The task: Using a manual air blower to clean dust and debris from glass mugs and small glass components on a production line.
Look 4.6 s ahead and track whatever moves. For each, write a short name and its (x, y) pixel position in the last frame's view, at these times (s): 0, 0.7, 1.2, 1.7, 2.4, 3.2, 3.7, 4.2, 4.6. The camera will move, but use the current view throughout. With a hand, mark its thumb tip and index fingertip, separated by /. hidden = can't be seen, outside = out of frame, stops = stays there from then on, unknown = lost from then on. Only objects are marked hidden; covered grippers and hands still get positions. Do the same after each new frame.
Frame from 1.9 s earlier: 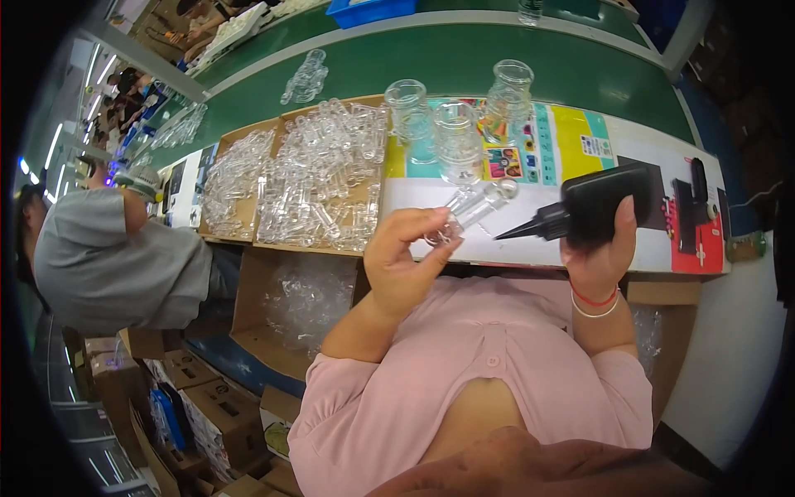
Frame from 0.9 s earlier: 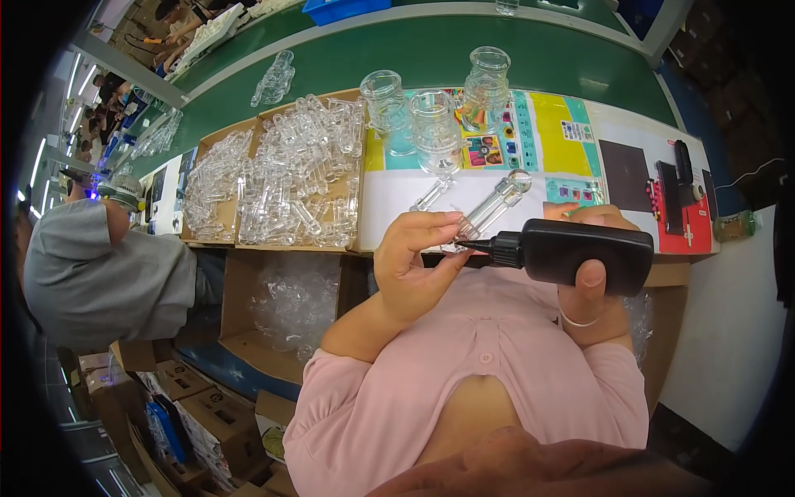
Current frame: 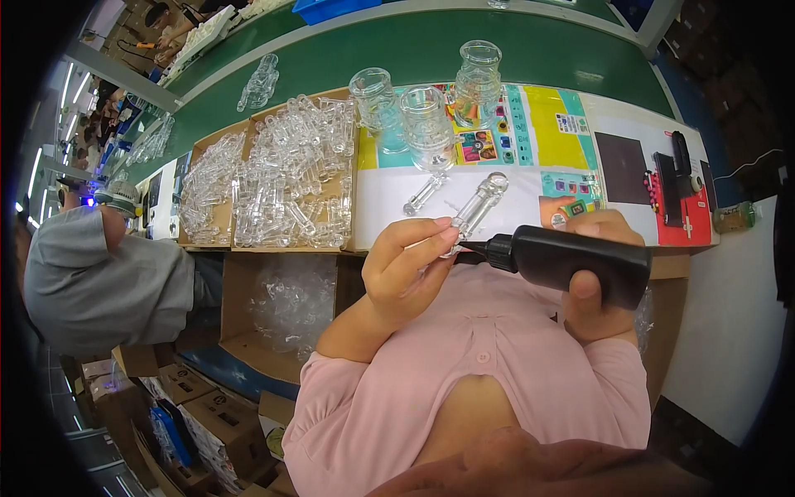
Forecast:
black squeeze bottle with nozzle: (569, 263) (565, 308) (551, 317) (539, 328) (592, 214) (632, 152) (596, 146) (598, 145) (601, 141)
clear glass handle: (476, 211) (476, 244) (460, 249) (474, 247) (469, 228) (485, 219) (493, 214) (495, 214) (507, 229)
left hand: (450, 245)/(453, 230) (458, 264)/(442, 220) (455, 275)/(443, 231) (455, 264)/(434, 229) (459, 254)/(442, 235) unknown
right hand: (561, 280)/(567, 232) (557, 332)/(592, 293) (547, 331)/(579, 312) (540, 328)/(563, 322) (645, 221)/(630, 154) (644, 164)/(636, 154) (589, 151)/(603, 141) (589, 147)/(610, 132) (551, 215)/(552, 179)

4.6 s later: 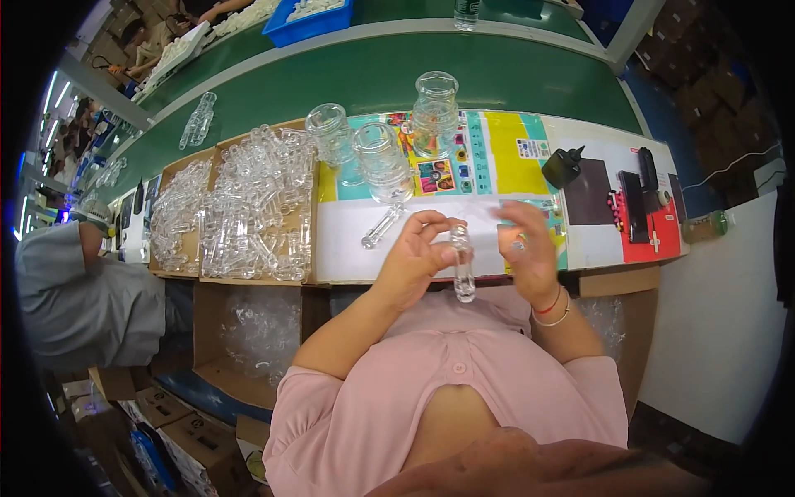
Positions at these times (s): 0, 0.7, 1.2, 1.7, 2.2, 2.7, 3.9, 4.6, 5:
clear glass handle: (462, 263) (482, 242) (477, 219) (504, 241) (493, 260) (490, 309) hidden (332, 292) (350, 298)
clear glass handle: (383, 226) (383, 226) (383, 226) (383, 226) (383, 226) (383, 226) (383, 226) (425, 245) (442, 271)
clear glass mug: (383, 163) (387, 160) (416, 158) (422, 205) (443, 224) (448, 281) (344, 283) (347, 252) (372, 261)
left hand: (452, 251)/(443, 217) (403, 196)/(365, 170) (427, 192)/(396, 155) (452, 285)/(418, 182) (456, 302)/(429, 221) (440, 347)/(436, 257) (342, 319)/(341, 248) (365, 290)/(341, 236) (392, 307)/(371, 239)
right hand: (506, 248)/(508, 211) (493, 227)/(491, 203) (482, 207)/(487, 185) (520, 245)/(517, 202) (488, 269)/(505, 229) (577, 310)/(519, 227) (396, 320)/(368, 272) (428, 260)/(423, 235) (444, 285)/(438, 254)

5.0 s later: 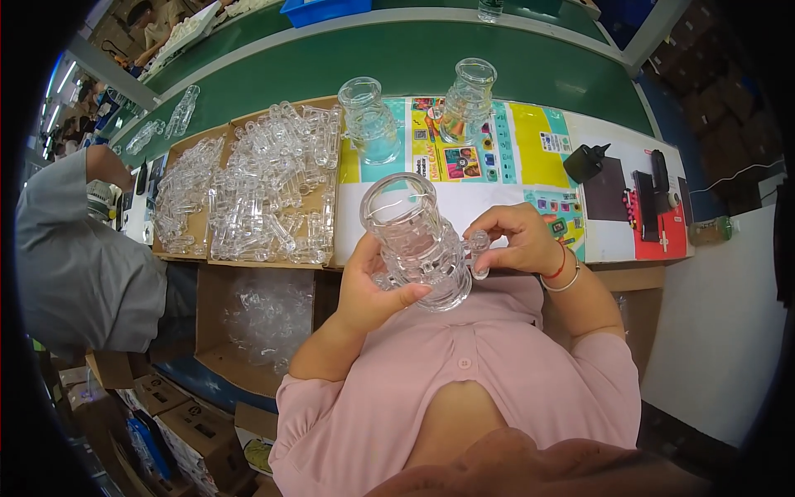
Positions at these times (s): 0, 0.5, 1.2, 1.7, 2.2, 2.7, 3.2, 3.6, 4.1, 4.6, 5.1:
black squeeze bottle with nozzle: (584, 163) (584, 163) (584, 163) (584, 163) (584, 163) (584, 163) (584, 163) (584, 163) (580, 163) (596, 207) (584, 210)
clear glass handle: (384, 281) (391, 281) (402, 281) (353, 236) hidden hidden hidden hidden hidden hidden hidden
clear glass handle: (478, 255) (480, 250) (482, 243) (441, 192) (332, 47) hidden hidden hidden hidden hidden hidden
clear glass mug: (416, 241) (480, 337) (421, 220) (426, 269) outside (300, 41) (304, 60) stops
clear glass handle: hidden hidden hidden hidden hidden hidden hidden hidden (250, 153) (464, 209) (484, 233)
left hand: (429, 291)/(406, 221) (458, 353)/(473, 295) (421, 255)/(405, 200) (415, 284)/(427, 275) (306, 41)/(282, 32) (333, 82)/(322, 54) (218, 166)/(211, 165) (197, 163)/(192, 161) (237, 170)/(234, 149) (441, 233)/(431, 203) (463, 266)/(453, 235)
right hand: (477, 270)/(471, 239) (537, 305)/(473, 257) (498, 180)/(462, 168) (480, 235)/(474, 217) (509, 253)/(508, 239) (511, 252)/(507, 241) (513, 253)/(508, 241) (511, 249)/(510, 236) (572, 176)/(588, 160) (603, 224)/(618, 181) (613, 202)/(585, 181)

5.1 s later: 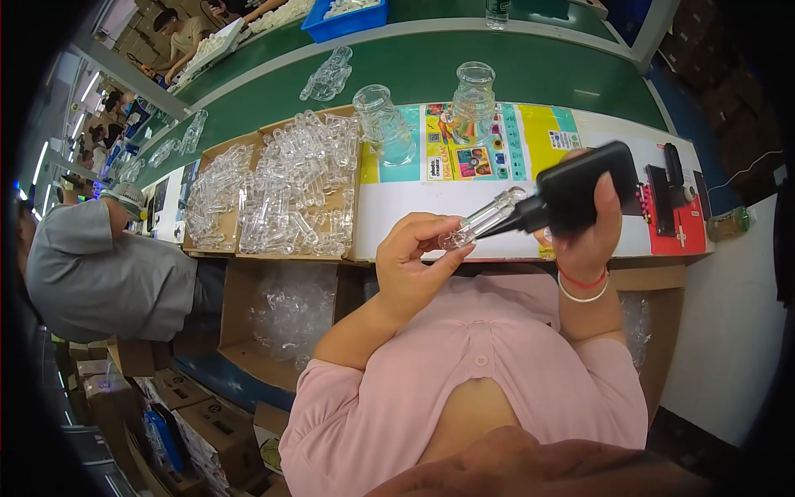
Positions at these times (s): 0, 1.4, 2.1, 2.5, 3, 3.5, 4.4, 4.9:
black squeeze bottle with nozzle: (578, 191) (548, 236) (538, 270) (531, 285) (529, 302) (520, 301) (538, 181) (541, 184)
clear glass handle: (484, 219) (471, 214) (455, 219) (453, 236) (442, 248) (436, 247) (447, 223) (433, 172)
left hand: (467, 251)/(455, 221) (449, 252)/(440, 230) (446, 247)/(448, 225) (440, 250)/(438, 221) (446, 265)/(433, 230) (441, 262)/(424, 227) (439, 225)/(424, 199) (436, 194)/(425, 179)
right hand: (603, 179)/(577, 164) (558, 239)/(549, 205) (526, 278)/(541, 240) (515, 301)/(542, 265) (515, 325)/(535, 288) (516, 308)/(531, 291) (558, 166)/(543, 162) (558, 172)/(543, 166)

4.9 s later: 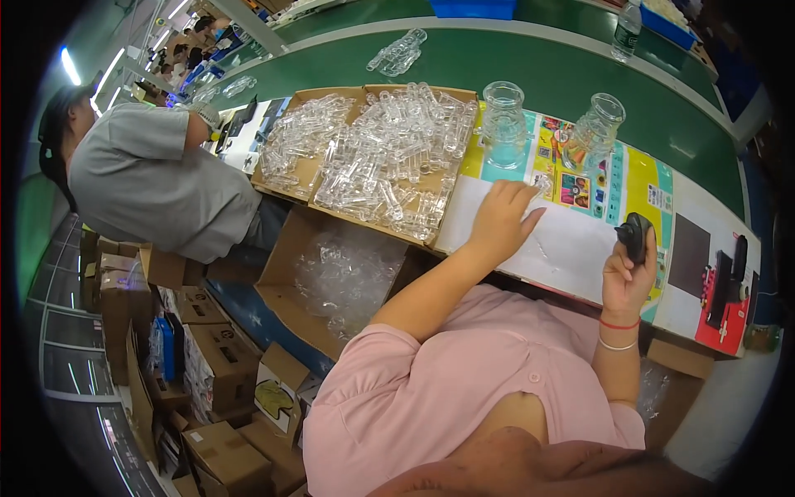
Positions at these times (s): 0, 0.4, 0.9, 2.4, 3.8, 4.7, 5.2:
black squeeze bottle with nozzle: (634, 237) (625, 235) (647, 256) (647, 304) (616, 362) (583, 373) (639, 329)
clear glass handle: hidden (396, 189) (540, 238) (580, 251) (561, 286) (563, 269) (563, 257)
left hand: (534, 210)/(529, 192) (399, 202)/(385, 197) (515, 245)/(521, 222) (545, 279)/(553, 254) (545, 297)/(547, 257) (539, 288)/(537, 257) (540, 278)/(546, 257)
right hand: (651, 232)/(641, 221) (644, 227)/(634, 219) (672, 247)/(656, 235) (660, 310)/(660, 267) (595, 378)/(632, 356) (580, 369)/(597, 372) (622, 350)/(668, 299)

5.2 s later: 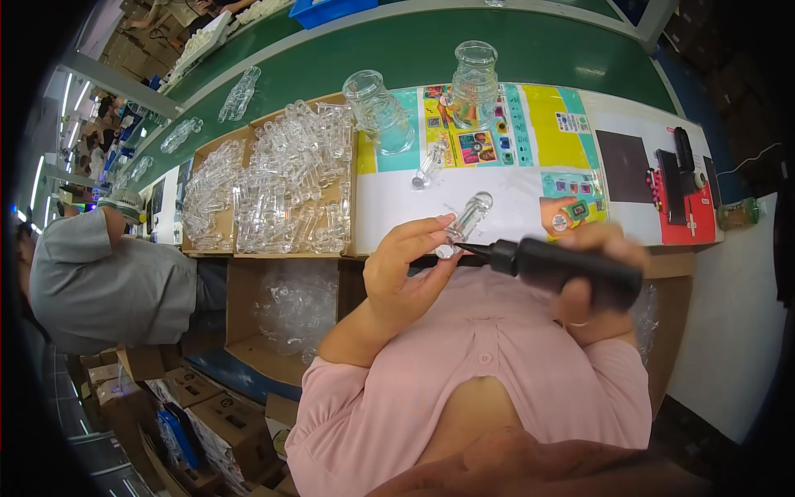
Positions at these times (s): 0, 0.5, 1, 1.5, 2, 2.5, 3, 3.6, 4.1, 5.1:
black squeeze bottle with nozzle: (569, 272) (602, 145) (587, 140) stops
clear glass handle: (430, 164) (430, 164) (430, 164) (430, 164) (430, 164) (430, 164) (430, 164) (430, 164) (430, 164) (477, 198)
clear glass handle: (465, 224) (476, 231) (483, 219) (498, 213) (561, 185) (552, 221) (534, 240) hidden hidden (376, 254)
clear glass mug: (475, 84) (475, 84) (475, 84) (475, 84) (474, 85) (508, 170) (493, 189) (515, 362) (384, 206) (388, 207)
left hand: (452, 252)/(441, 232) (461, 226)/(458, 195) (473, 198)/(484, 187) (491, 194)/(493, 194) (481, 111)/(449, 72) (501, 246)/(471, 170) (491, 259)/(469, 177) (481, 364)/(513, 322) (389, 285)/(352, 215) (411, 253)/(386, 201)
right hand: (559, 300)/(592, 228) (612, 161)/(602, 146) (578, 139)/(591, 129) (574, 203)/(588, 164) (586, 178)/(580, 151) (571, 224)/(563, 178) (541, 248)/(544, 200) (557, 321)/(489, 297) (434, 264)/(434, 199) (483, 200)/(473, 178)

